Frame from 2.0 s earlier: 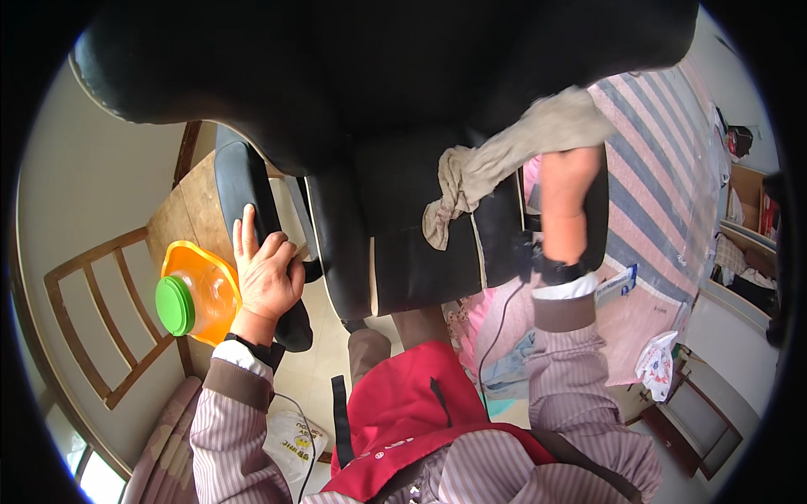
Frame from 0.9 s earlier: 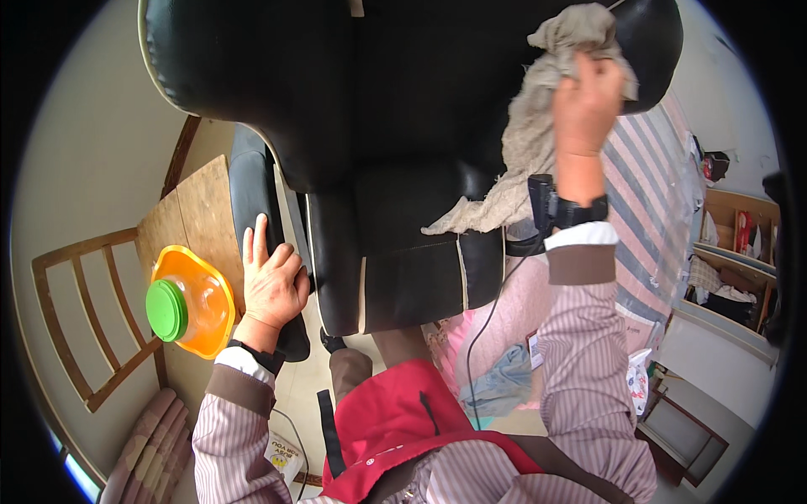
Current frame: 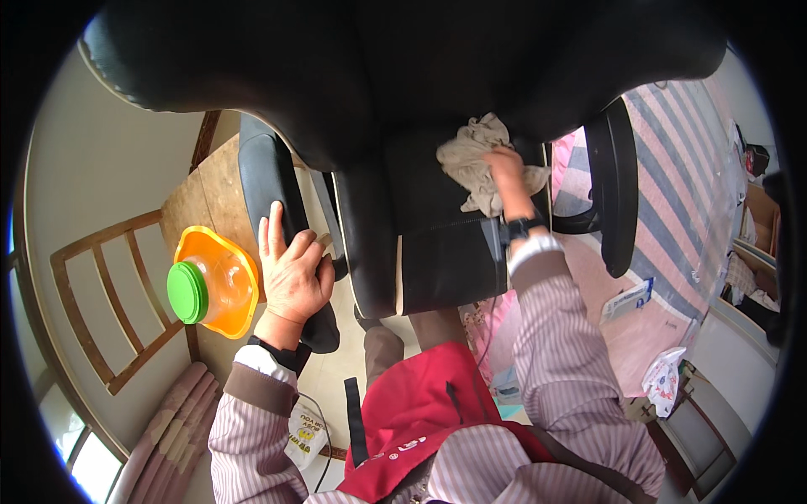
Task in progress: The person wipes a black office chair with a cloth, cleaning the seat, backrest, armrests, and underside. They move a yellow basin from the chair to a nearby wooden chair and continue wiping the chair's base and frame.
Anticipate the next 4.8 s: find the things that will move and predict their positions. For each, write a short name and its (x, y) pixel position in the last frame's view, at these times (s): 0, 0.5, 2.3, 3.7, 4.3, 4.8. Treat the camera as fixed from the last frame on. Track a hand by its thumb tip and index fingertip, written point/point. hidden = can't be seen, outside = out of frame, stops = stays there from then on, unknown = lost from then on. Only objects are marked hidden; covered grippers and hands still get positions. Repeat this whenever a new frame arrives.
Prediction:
beige cleaning cloth: (479, 159) (479, 155) (336, 154) (391, 212) (381, 93) (438, 139)
left hand: (320, 262)/(325, 241) (320, 263)/(322, 248) (321, 254)/(309, 217) (322, 249)/(321, 228) (318, 247)/(315, 231) (321, 241)/(317, 226)
right hand: (484, 153)/(483, 153) (482, 159)/(483, 149) (337, 189)/(326, 178) (369, 224)/(368, 201) (348, 119)/(353, 90) (470, 138)/(474, 122)

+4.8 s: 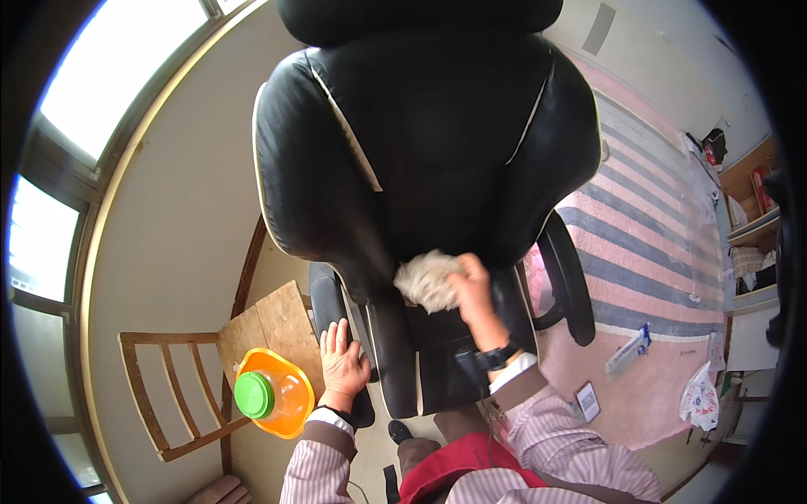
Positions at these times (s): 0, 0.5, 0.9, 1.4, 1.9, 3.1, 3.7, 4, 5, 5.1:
beige cleaning cloth: (429, 280) (515, 146) (421, 165) (414, 321) (460, 411) (396, 363) (367, 379) (353, 355) (418, 380) (428, 390)
black office chair: (435, 246) (435, 246) (435, 246) (435, 246) (435, 246) (440, 266) (447, 270) (450, 267) (444, 264) (443, 259)
left hand: (363, 356)/(359, 346) (365, 352)/(360, 343) (364, 349)/(359, 332) (364, 335)/(336, 317) (447, 430)/(430, 388) (405, 381)/(404, 370) (383, 383)/(374, 380) (373, 354)/(360, 346) (437, 381)/(433, 373) (432, 386)/(430, 380)
right hand: (448, 275)/(449, 264) (514, 150)/(510, 131) (413, 137)/(415, 125) (427, 328)/(421, 317) (487, 408)/(457, 383) (396, 427)/(385, 390) (426, 439)/(404, 409) (436, 440)/(415, 409) (428, 436)/(405, 406) (430, 435)/(408, 404)

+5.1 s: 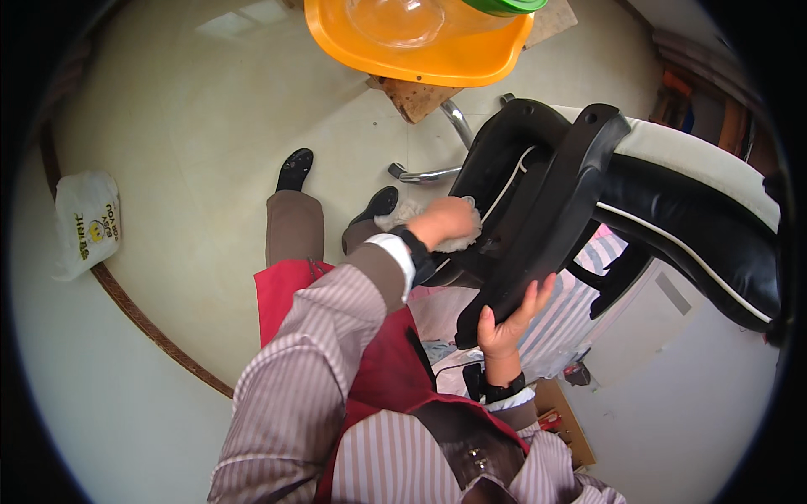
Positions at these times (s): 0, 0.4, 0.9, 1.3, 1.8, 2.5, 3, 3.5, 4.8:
beige cleaning cloth: (448, 224) (491, 157) (457, 207) (478, 167) (494, 125) (485, 192) (487, 159) (479, 186) (422, 210)
left hand: (463, 233)/(460, 222) (499, 192)/(515, 163) (463, 232)/(472, 217) (482, 185)/(473, 153) (503, 144)/(505, 122) (511, 212)/(516, 198) (478, 200)/(492, 179) (471, 217)/(479, 208) (472, 251)/(468, 227)

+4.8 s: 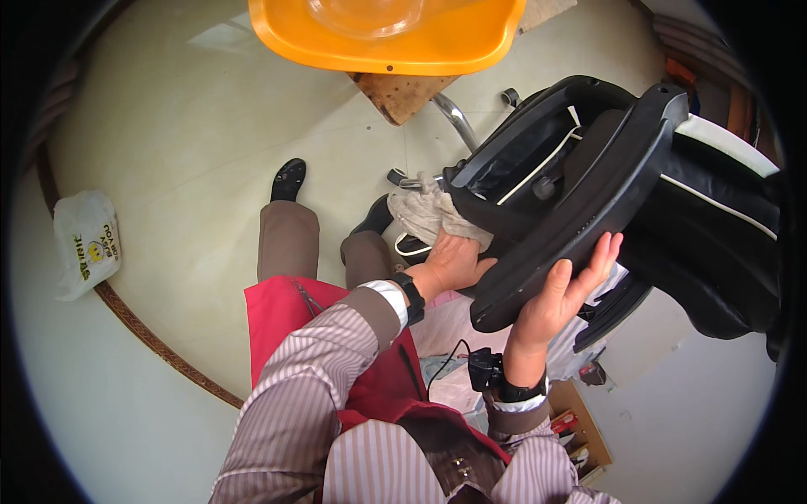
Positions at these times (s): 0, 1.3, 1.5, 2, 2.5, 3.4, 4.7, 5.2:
beige cleaning cloth: (431, 214) (433, 204) (403, 237) (454, 165) (373, 191) (443, 189) (411, 170) (392, 275)
black office chair: (624, 202) (627, 209) (623, 210) (614, 210) (599, 205) hidden (600, 211) (593, 212)
left hand: (490, 260)/(485, 232) (463, 246)/(458, 220) (411, 260)/(401, 247) (467, 191)/(461, 182) (436, 204)/(428, 192) (435, 220)/(460, 212) (445, 190)/(445, 176) (400, 302)/(398, 291)
right hand: (563, 261)/(606, 233) (561, 267)/(604, 237) (553, 273)/(599, 242) (543, 281)/(587, 250) (527, 297)/(573, 261) unknown

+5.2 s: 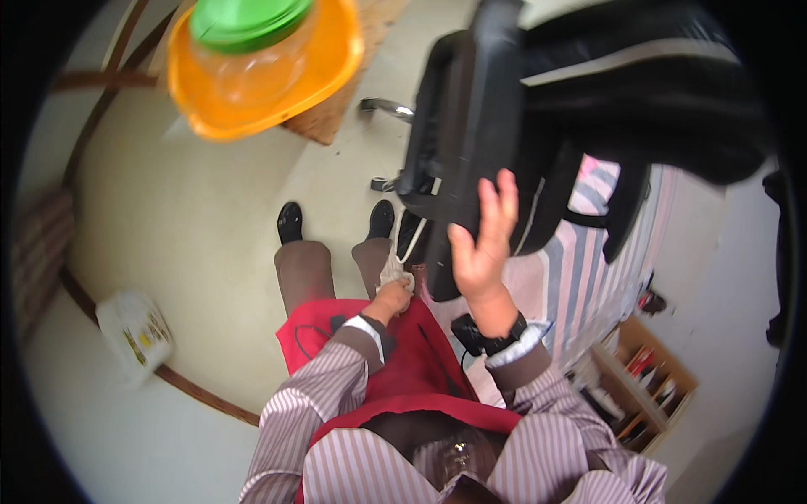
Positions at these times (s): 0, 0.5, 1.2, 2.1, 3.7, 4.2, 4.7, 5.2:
beige cleaning cloth: (397, 271) (443, 282) (511, 298) (530, 263) (509, 262) (491, 258) (484, 254) (469, 268)
black office chair: (542, 139) (527, 153) stops
left hand: (412, 292)/(409, 283) (433, 261)/(425, 246) (521, 269)/(515, 245) (500, 217)/(514, 213) (470, 252)/(494, 243) (474, 237)/(498, 233) (462, 240)/(491, 235) (471, 244)/(499, 236)
right hand: (452, 225)/(486, 180) (461, 212)/(479, 187) (521, 302)/(514, 301) (544, 220)/(542, 217) (517, 293)/(517, 282) (500, 235)/(511, 225) (495, 243)/(493, 240) (472, 284)/(467, 277)

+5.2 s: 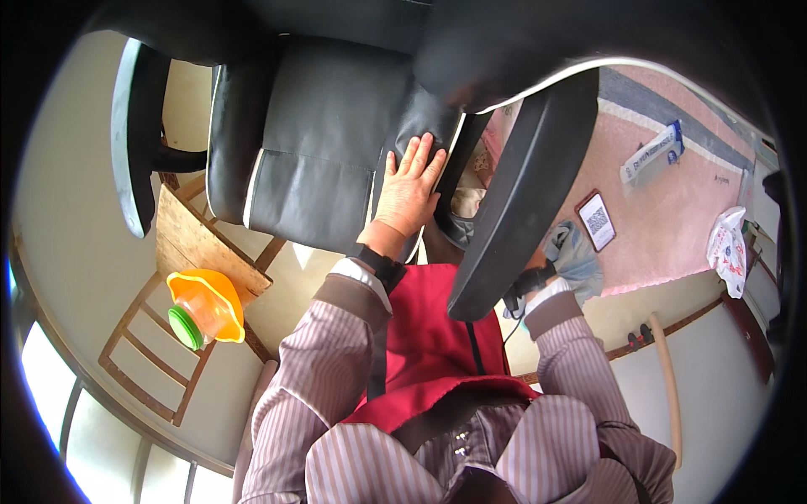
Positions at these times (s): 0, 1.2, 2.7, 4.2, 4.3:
beige cleaning cloth: (468, 202) (459, 254) (418, 206) (420, 216) (421, 215)
left hand: (429, 192)/(443, 152) (472, 289)/(469, 275) (440, 240)/(447, 224) (464, 258)/(466, 252) (465, 256)/(467, 250)
right hand: (485, 215)/(480, 208) (523, 237)/(512, 227) (511, 196)/(508, 185) stops

